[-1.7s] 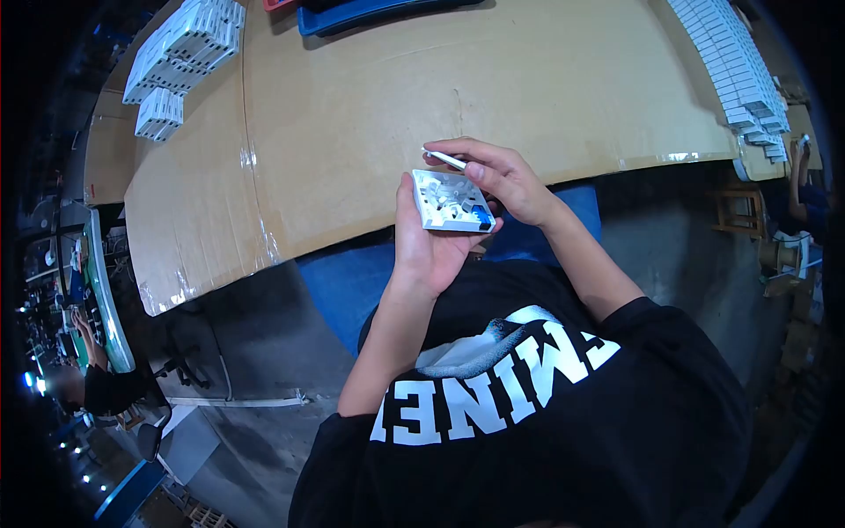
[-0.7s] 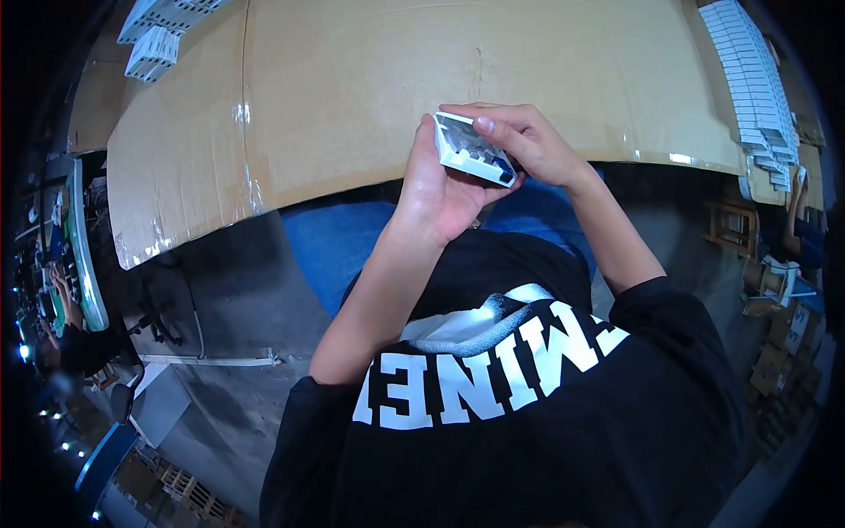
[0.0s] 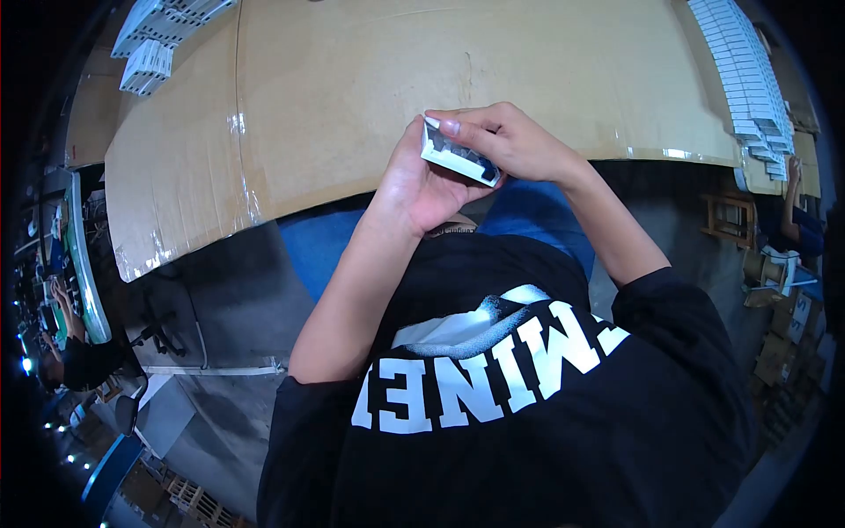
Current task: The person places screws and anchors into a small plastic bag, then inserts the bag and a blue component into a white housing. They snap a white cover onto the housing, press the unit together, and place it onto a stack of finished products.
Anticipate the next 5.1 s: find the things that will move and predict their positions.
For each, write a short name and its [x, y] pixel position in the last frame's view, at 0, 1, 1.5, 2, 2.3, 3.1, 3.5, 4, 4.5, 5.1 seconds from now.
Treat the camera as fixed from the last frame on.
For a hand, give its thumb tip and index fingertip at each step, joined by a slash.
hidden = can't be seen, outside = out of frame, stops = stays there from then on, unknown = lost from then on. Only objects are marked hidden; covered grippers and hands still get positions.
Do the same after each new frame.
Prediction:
white plastic housing base: [458, 154] [467, 156] [470, 158] [467, 157] [466, 159] [460, 160] [443, 172] [440, 179] [465, 187] [483, 173]
white plastic cover: [446, 128] [464, 124] [466, 126] [462, 124] [461, 124] [451, 135] [458, 166] [459, 179] [489, 185] [485, 187]
left hand: [433, 114]/[476, 119] [426, 117]/[481, 116] [429, 120]/[479, 121] [430, 118]/[477, 122] [433, 116]/[478, 121] [428, 118]/[471, 120] [418, 126]/[465, 120] [383, 121]/[475, 118] [506, 160]/[485, 102] [494, 207]/[484, 147]
right hand: [444, 130]/[432, 134] [477, 134]/[449, 109] [470, 130]/[445, 119] [466, 122]/[442, 118] [462, 123]/[441, 122] [445, 140]/[438, 142] [457, 193]/[437, 131] [461, 233]/[433, 140] [501, 265]/[466, 123] [520, 199]/[503, 150]

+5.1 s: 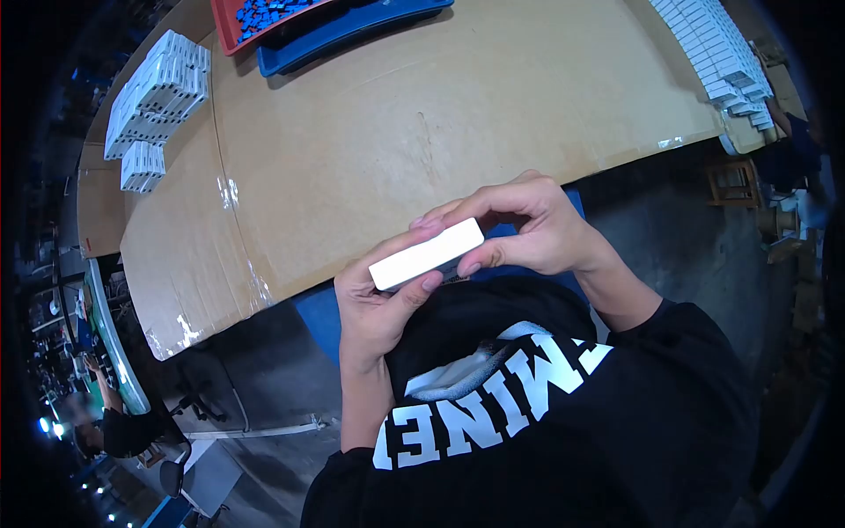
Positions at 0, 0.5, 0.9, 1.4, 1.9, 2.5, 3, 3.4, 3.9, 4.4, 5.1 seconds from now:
white plastic housing base: [426, 253] [394, 195] [410, 211] [430, 234] [430, 204] [418, 218] [414, 222] [412, 209] [422, 187] [450, 148] [725, 124]
white plastic cover: [430, 265] [402, 224] [417, 233] [435, 249] [435, 227] [430, 234] [412, 215] [421, 229] [442, 190] [463, 151] [728, 124]
left hand: [443, 280]/[426, 227] [378, 230]/[348, 176] [409, 248]/[380, 199] [430, 265]/[409, 227] [428, 247]/[395, 205] [422, 246]/[409, 221] [388, 210]/[407, 206] [424, 237]/[407, 211] [435, 236]/[413, 199] [448, 190]/[431, 153] [616, 169]/[622, 135]
right hand: [465, 268]/[438, 229] [435, 237]/[426, 189] [439, 233]/[426, 177] [464, 254]/[449, 209] [458, 221]/[448, 179] [441, 232]/[432, 208] [443, 195]/[427, 198] [450, 230]/[438, 197] [447, 194]/[434, 184] [455, 169]/[462, 114] [737, 133]/[726, 122]

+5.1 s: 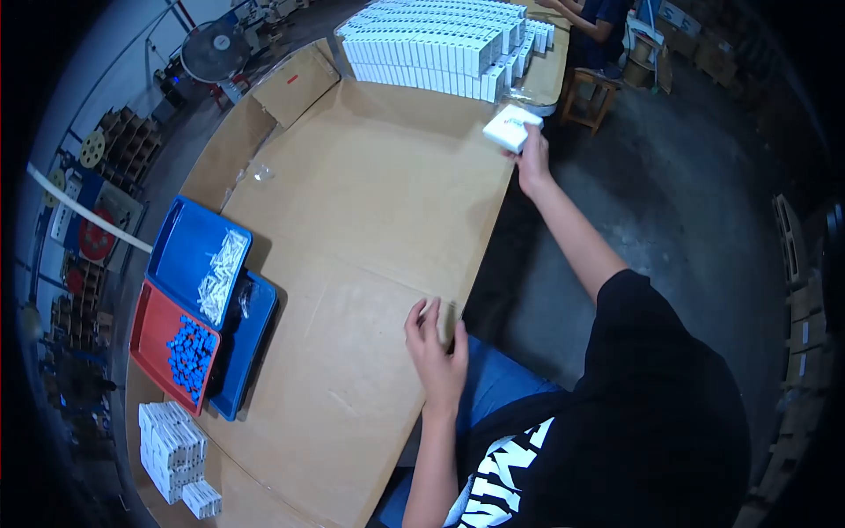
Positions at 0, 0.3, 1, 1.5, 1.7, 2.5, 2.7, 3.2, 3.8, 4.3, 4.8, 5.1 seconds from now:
white plastic housing base: [511, 131] [534, 75] [550, 26] [536, 18] [527, 19] [527, 19] [527, 19] hidden hidden hidden hidden hidden
white plastic cover: [512, 125] [534, 71] [551, 24] [535, 18] hidden hidden hidden hidden hidden hidden hidden hidden
left hand: [457, 325]/[436, 300] [484, 265]/[467, 237] [514, 207]/[495, 179] [512, 215]/[493, 188] [513, 216]/[494, 189] [514, 216]/[494, 190] [516, 215]/[493, 187] [509, 207]/[487, 189] [376, 445]/[371, 440] outside outside outside
right hand: [525, 123]/[511, 124] [534, 71]/[537, 70] [551, 22]/[552, 26] [533, 13]/[541, 15] [524, 16]/[528, 15] [529, 10]/[530, 5] [542, 19]/[540, 18] [524, 122]/[517, 119] [424, 318]/[414, 316] [246, 475]/[250, 468] [190, 507]/[199, 494] [196, 508]/[200, 499]

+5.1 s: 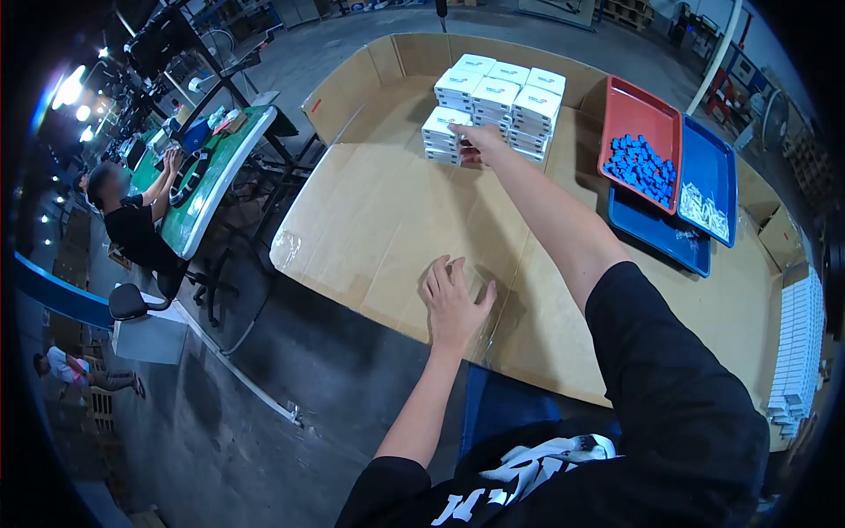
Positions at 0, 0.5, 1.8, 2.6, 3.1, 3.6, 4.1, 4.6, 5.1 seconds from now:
white plastic box with cover: [445, 123] [472, 147] [649, 366] [626, 381] [626, 381] [633, 373] [626, 379] stops
left hand: [488, 286]/[459, 261] [488, 288]/[461, 264] [670, 374]/[662, 348] [637, 366]/[643, 368] [637, 368]/[642, 370] [655, 387]/[639, 351] [641, 370]/[641, 372] [636, 368]/[636, 369] [633, 368]/[632, 370]
right hand: [447, 129]/[459, 137] [496, 164]/[497, 161] [669, 371]/[669, 348] [632, 409]/[648, 369] [637, 415]/[648, 367] [672, 383]/[657, 349] [632, 405]/[651, 360] [642, 404]/[649, 362] [649, 406]/[646, 364]

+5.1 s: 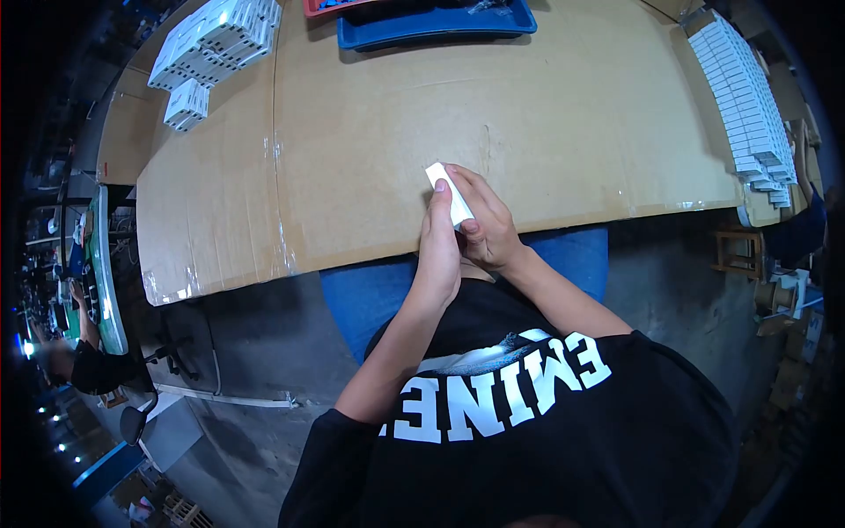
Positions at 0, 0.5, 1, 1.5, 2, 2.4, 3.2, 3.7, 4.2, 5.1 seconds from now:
white plastic box with cover: [450, 197] [439, 199] [422, 189] [429, 191] [436, 190] [424, 209] [418, 229] [430, 204] [467, 231] [435, 199]
left hand: [434, 184]/[459, 184] [419, 186]/[447, 181] [422, 187]/[402, 150] [420, 199]/[412, 156] [450, 216]/[399, 154] [453, 242]/[395, 167] [413, 254]/[396, 185] [388, 199]/[426, 170] [428, 192]/[478, 183] [424, 190]/[444, 179]
right hand: [471, 226]/[451, 168] [462, 220]/[437, 171] [438, 228]/[434, 179] [447, 223]/[441, 180] [473, 177]/[446, 162] [432, 222]/[425, 182] [434, 243]/[419, 197] [450, 267]/[438, 186] [457, 276]/[457, 194] [481, 204]/[464, 165]

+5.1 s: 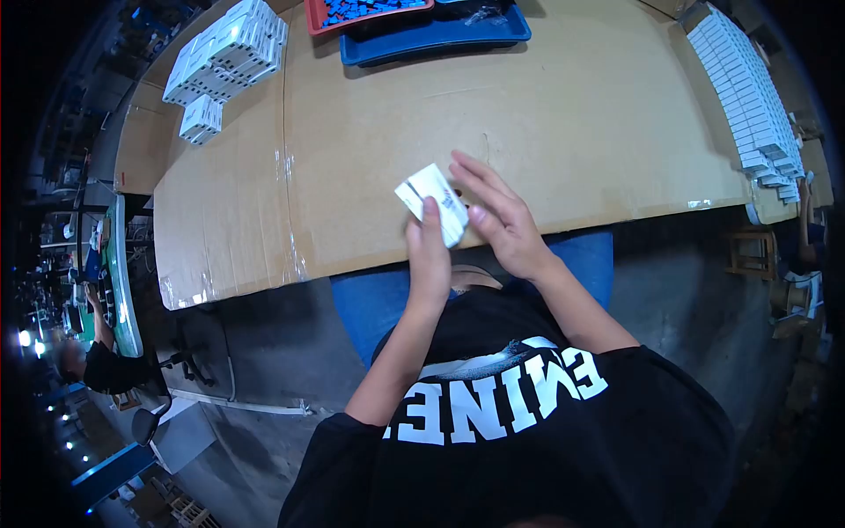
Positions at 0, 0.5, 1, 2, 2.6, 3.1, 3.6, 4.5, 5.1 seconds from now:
white plastic box with cover: [433, 206] [426, 205] [428, 208] [427, 198] [425, 214] [418, 216] [427, 225] [426, 213] [468, 236]
left hand: [420, 197]/[443, 187] [410, 193]/[435, 193] [413, 195]/[441, 202] [409, 202]/[403, 160] [408, 233]/[410, 171] [399, 228]/[389, 171] [441, 249]/[404, 184] [407, 233]/[408, 177] [432, 200]/[476, 194]
right hand: [472, 207]/[457, 172] [454, 228]/[440, 196] [454, 231]/[443, 202] [441, 238]/[438, 190] [446, 249]/[441, 204] [440, 240]/[432, 199] [432, 235]/[430, 197] [447, 230]/[441, 194] [459, 276]/[457, 204]

